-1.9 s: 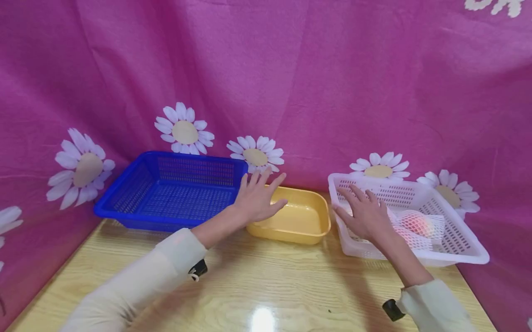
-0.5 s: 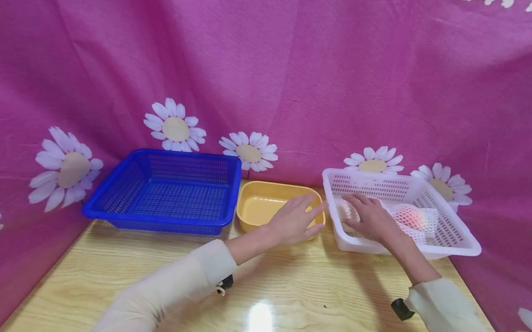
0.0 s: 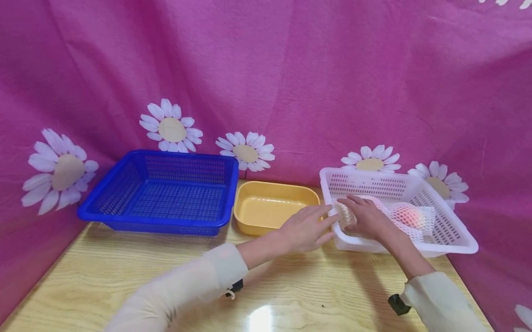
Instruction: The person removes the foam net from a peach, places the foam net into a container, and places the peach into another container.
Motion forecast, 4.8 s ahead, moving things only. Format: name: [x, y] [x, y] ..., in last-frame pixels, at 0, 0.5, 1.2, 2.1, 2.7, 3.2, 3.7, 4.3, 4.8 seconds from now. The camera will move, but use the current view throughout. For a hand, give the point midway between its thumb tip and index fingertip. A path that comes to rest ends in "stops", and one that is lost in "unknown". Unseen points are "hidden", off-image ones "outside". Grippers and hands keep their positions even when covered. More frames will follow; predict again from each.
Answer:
pale yellow-pink peach: [347, 214] [347, 214] [347, 214] [347, 214] [347, 214] [347, 214] [347, 214] [351, 203] [356, 194]
white foam net sleeve: [347, 214] [347, 214] [347, 214] [347, 214] [347, 214] [347, 214] [347, 214] [352, 203] [357, 194]
left hand: [337, 222] [344, 227] [349, 229] stops
right hand: [341, 212] [342, 212] [338, 215] [339, 213] [338, 215] [340, 217] [342, 215] [348, 205] [352, 198]

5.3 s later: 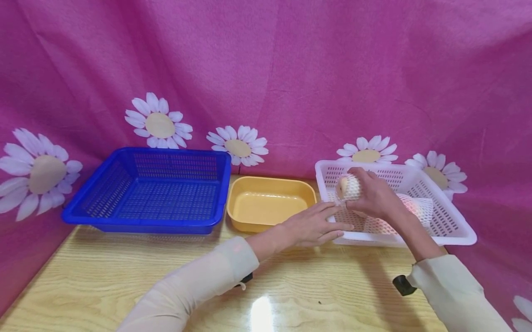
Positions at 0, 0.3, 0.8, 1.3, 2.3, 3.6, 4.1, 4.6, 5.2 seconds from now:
pale yellow-pink peach: [351, 187] [349, 186] [341, 186] [333, 189] [326, 193] [316, 202] [308, 212] [300, 222] [292, 232]
white foam net sleeve: [352, 187] [351, 186] [344, 186] [336, 189] [328, 193] [319, 202] [311, 212] [303, 221] [294, 232]
left hand: [347, 228] [346, 228] [346, 228] [346, 228] [334, 230] [305, 232] [294, 234] [285, 240] [278, 249]
right hand: [348, 188] [346, 185] [339, 186] [329, 189] [323, 192] [315, 203] [307, 210] [300, 221] [291, 230]

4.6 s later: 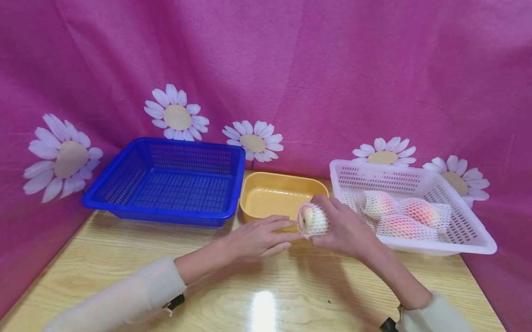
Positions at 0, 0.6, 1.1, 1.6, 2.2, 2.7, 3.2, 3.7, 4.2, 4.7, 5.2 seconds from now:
pale yellow-pink peach: [314, 220] [305, 231] [297, 239] [290, 244] [287, 249] [286, 247] [286, 244] [283, 240] stops
white foam net sleeve: [317, 220] [307, 231] [300, 239] [292, 244] [288, 249] [286, 247] [286, 245] [284, 240] stops
left hand: [298, 237] [290, 246] [284, 254] [279, 256] [279, 252] [274, 251] [273, 252] [269, 251] [264, 252] [255, 249] [246, 247]
right hand: [313, 220] [304, 228] [296, 237] [290, 241] [285, 246] [283, 244] [285, 240] [292, 240] [300, 241] [307, 246] [316, 248]

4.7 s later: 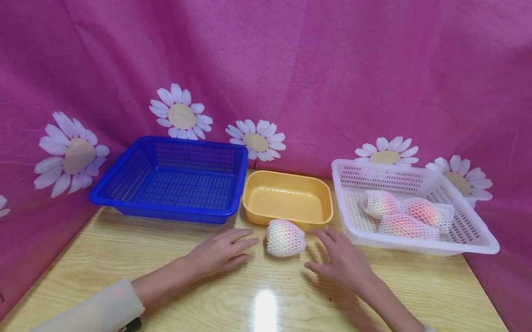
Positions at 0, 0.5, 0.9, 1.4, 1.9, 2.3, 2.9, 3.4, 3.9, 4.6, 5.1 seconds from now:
pale yellow-pink peach: [284, 238] [284, 238] [284, 238] [284, 238] [284, 238] [284, 238] [284, 238] [284, 238] [283, 240] [286, 237] [289, 226]
white foam net sleeve: [286, 238] [286, 238] [286, 238] [286, 238] [286, 238] [286, 238] [286, 238] [286, 238] [283, 240] [286, 237] [289, 226]
left hand: [257, 246] [248, 244] [239, 245] [237, 245] [247, 247] [254, 246] [263, 242] [267, 241] [269, 243] [275, 237] [279, 226]
right hand: [308, 244] [317, 246] [322, 250] [326, 250] [318, 246] [306, 243] [295, 239] [288, 235] [280, 238] [285, 235] [288, 224]

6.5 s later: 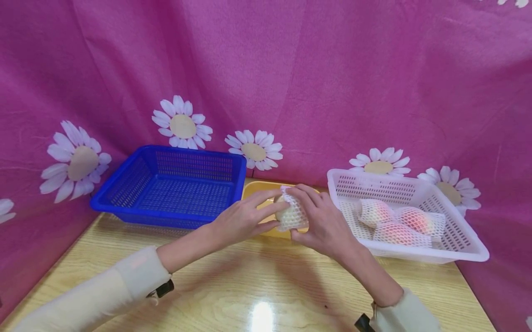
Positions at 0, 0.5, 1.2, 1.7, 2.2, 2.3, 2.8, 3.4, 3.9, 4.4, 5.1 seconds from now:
pale yellow-pink peach: [289, 211] [286, 210] [285, 205] [280, 202] [273, 199] [271, 198] [264, 195] [258, 192] [251, 193] [245, 191] [237, 190]
white foam net sleeve: [292, 210] [290, 208] [290, 204] [287, 202] [283, 198] [283, 197] [278, 194] [278, 193] [279, 197] [282, 205] [288, 210]
left hand: [286, 214] [286, 214] [286, 209] [281, 207] [275, 201] [274, 200] [268, 197] [261, 194] [255, 195] [249, 194] [241, 193]
right hand: [292, 209] [290, 207] [290, 203] [287, 201] [284, 198] [283, 198] [284, 195] [287, 191] [293, 192] [294, 199] [299, 207]

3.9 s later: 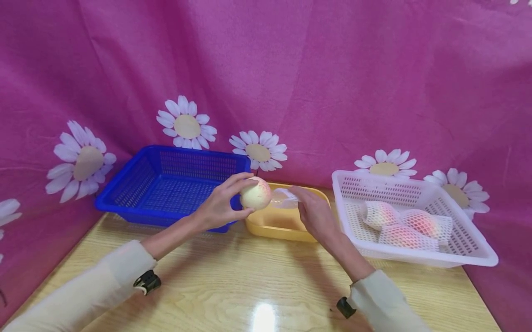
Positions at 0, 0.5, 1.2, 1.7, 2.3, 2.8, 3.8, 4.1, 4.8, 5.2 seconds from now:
pale yellow-pink peach: [255, 194] [250, 192] [241, 191] [238, 188] [233, 186] [227, 184] [217, 184] [216, 184] [210, 186] [209, 188]
white foam net sleeve: [284, 198] [287, 206] [293, 211] [293, 215] stops
left hand: [259, 196] [253, 195] [245, 194] [242, 192] [238, 188] [233, 187] [224, 186] [223, 186] [217, 187] [216, 189]
right hand: [298, 194] [299, 201] [303, 208] [303, 219] [298, 220] [294, 215] [276, 202] [266, 202] [248, 206] [240, 206]

